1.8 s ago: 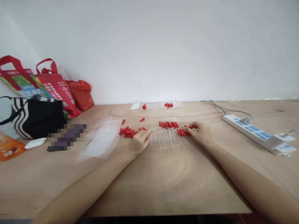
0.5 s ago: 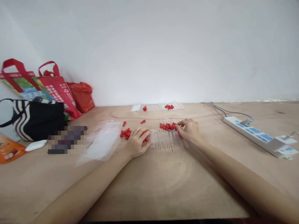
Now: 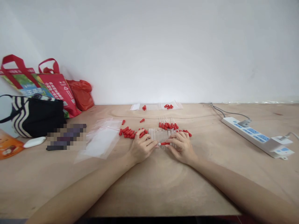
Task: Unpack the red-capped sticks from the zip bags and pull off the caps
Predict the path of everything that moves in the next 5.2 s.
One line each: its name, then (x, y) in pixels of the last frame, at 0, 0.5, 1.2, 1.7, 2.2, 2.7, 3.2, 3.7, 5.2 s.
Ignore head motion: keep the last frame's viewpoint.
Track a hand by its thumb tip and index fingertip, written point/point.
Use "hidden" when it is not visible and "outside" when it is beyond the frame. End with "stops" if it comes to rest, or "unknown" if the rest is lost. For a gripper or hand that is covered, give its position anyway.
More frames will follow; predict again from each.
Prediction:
red rubber cap: (165, 144) (165, 148) (188, 126) (185, 132) hidden hidden hidden hidden hidden
clear glass stick: (156, 144) (157, 148) (155, 130) (158, 135) hidden hidden hidden hidden hidden
red rubber cap: hidden hidden (176, 126) (176, 126) (176, 126) (171, 125) (166, 139) (165, 145) (186, 130)
clear glass stick: hidden hidden hidden hidden (171, 121) (169, 121) (157, 140) (157, 145) (158, 135)
left hand: (158, 145)/(159, 143) (154, 146)/(154, 147) (150, 135)/(156, 128) (158, 140)/(162, 131) (157, 147)/(161, 134) (159, 152)/(162, 139) (157, 141)/(160, 136) (159, 144)/(158, 145) (159, 140)/(164, 132)
right hand: (167, 146)/(164, 143) (169, 148)/(167, 149) (188, 129)/(189, 128) (184, 129)/(186, 131) (172, 126)/(174, 128) (168, 124)/(171, 128) (169, 141)/(168, 140) (167, 146)/(165, 147) (185, 128)/(186, 131)

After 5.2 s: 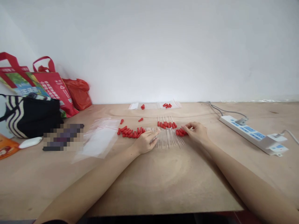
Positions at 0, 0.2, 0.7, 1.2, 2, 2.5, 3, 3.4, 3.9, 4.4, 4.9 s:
red rubber cap: hidden hidden (165, 123) (166, 124) (181, 135) (189, 122) (189, 128) (192, 126) stops
clear glass stick: hidden hidden (163, 119) (160, 123) (142, 135) (151, 127) (155, 132) (155, 138) hidden hidden hidden
red rubber cap: hidden hidden hidden hidden (175, 124) (175, 124) (175, 124) (175, 124) (175, 125) (182, 118) (177, 132)
clear glass stick: hidden hidden hidden hidden hidden hidden hidden hidden (171, 120) (174, 118) (170, 127)
left hand: (158, 139)/(162, 131) (160, 147)/(163, 133) (160, 148)/(164, 141) (154, 135)/(156, 126) (143, 136)/(144, 138) (148, 132)/(151, 126) (154, 137)/(158, 133) (157, 144)/(159, 134) (158, 145)/(157, 126) (159, 147)/(159, 128) (156, 141)/(158, 130)
right hand: (183, 126)/(184, 130) (180, 127)/(182, 129) (163, 122)/(168, 125) (170, 126)/(170, 127) (179, 137)/(178, 138) (187, 125)/(187, 122) (186, 128)/(186, 130) (189, 125)/(188, 128) (175, 125)/(176, 126) (181, 121)/(179, 122) (178, 134)/(175, 134)

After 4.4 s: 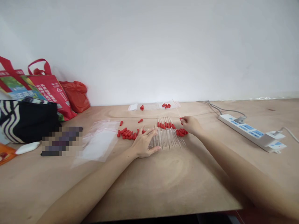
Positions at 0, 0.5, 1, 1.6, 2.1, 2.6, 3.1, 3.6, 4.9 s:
red rubber cap: (182, 118) (177, 133) (166, 145) (181, 135) (189, 123) (188, 129) hidden hidden hidden
clear glass stick: (174, 118) (170, 127) (158, 145) (148, 139) (150, 129) (152, 135) hidden hidden hidden
red rubber cap: hidden hidden (174, 126) (174, 126) (174, 126) (174, 126) (174, 126) (176, 119) (181, 130)
clear glass stick: hidden hidden hidden hidden hidden hidden hidden (170, 118) (145, 138)
left hand: (160, 148)/(160, 129) (157, 142)/(158, 131) (159, 144)/(159, 145) (149, 140)/(149, 142) (147, 134)/(151, 127) (151, 137)/(155, 132) (153, 144)/(155, 136) (151, 142)/(154, 131) (142, 141)/(144, 138)
right hand: (181, 121)/(179, 122) (178, 135)/(176, 135) (169, 145)/(167, 144) (181, 139)/(177, 139) (191, 125)/(191, 122) (186, 129)/(186, 130) (177, 125)/(178, 127) (174, 121)/(176, 125) (183, 131)/(181, 131)

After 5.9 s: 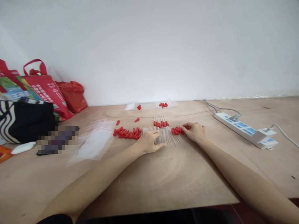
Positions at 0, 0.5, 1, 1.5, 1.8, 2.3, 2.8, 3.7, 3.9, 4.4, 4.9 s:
red rubber cap: (167, 124) (167, 124) (168, 118) (163, 142) (161, 144) (161, 146) (172, 130) (186, 126) (187, 126) (189, 127) hidden
clear glass stick: hidden hidden (163, 117) (155, 142) (154, 145) (154, 146) (148, 140) (159, 133) (159, 137) hidden hidden
red rubber cap: hidden hidden hidden hidden hidden hidden hidden hidden hidden (164, 125) (171, 117)
left hand: (164, 145)/(162, 139) (161, 146)/(161, 136) (151, 140)/(151, 132) (156, 142)/(157, 141) (154, 143)/(153, 145) (153, 144)/(154, 145) (146, 142)/(148, 140) (161, 139)/(162, 131) (160, 144)/(159, 131) (161, 151)/(161, 136) (157, 145)/(155, 133)
right hand: (182, 126)/(182, 127) (171, 123)/(173, 126) (167, 119)/(169, 122) (164, 143)/(165, 142) (164, 144)/(163, 143) (164, 146)/(165, 148) (175, 133)/(172, 132) (183, 126)/(183, 127) (183, 125)/(183, 126) (163, 123)/(168, 125) (167, 120)/(170, 124)

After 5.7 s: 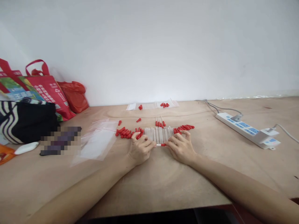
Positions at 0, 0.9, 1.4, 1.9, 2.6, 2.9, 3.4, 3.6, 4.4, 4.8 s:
red rubber cap: (164, 145) (187, 118) (187, 122) (187, 125) (190, 127) hidden hidden hidden hidden hidden
clear glass stick: (156, 145) (149, 128) (156, 133) hidden hidden hidden hidden hidden hidden hidden
red rubber cap: (164, 124) (164, 124) (164, 124) (164, 124) (167, 119) (171, 130) (164, 142) (164, 143) (187, 120) (187, 123)
clear glass stick: hidden hidden hidden hidden (163, 116) (161, 127) (157, 141) (156, 143) (153, 129) (161, 130)
left hand: (153, 144)/(154, 146) (146, 134)/(151, 130) (158, 136)/(158, 135) (161, 149)/(158, 136) (153, 142)/(152, 133) (154, 140)/(154, 129) (156, 141)/(157, 142) (154, 141)/(156, 144) (150, 135)/(155, 130) (163, 133)/(166, 131)
right hand: (168, 144)/(165, 144) (188, 120)/(187, 118) (187, 123)/(188, 124) (184, 124)/(186, 127) (165, 120)/(168, 122) (172, 131)/(171, 128) (166, 142)/(165, 141) (168, 142)/(166, 144) (187, 122)/(184, 120) (187, 124)/(188, 125)

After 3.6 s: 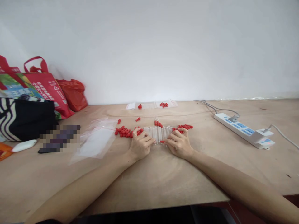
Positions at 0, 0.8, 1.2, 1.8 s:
red rubber cap: (163, 142) (185, 119) (186, 123) (187, 124)
clear glass stick: (155, 142) (152, 128) (159, 129) (158, 135)
left hand: (153, 140)/(154, 142) (148, 134)/(154, 129) (162, 132)/(165, 130) (159, 143)/(158, 133)
right hand: (166, 141)/(165, 142) (185, 122)/(183, 120) (185, 124)/(187, 125) (186, 122)/(186, 125)

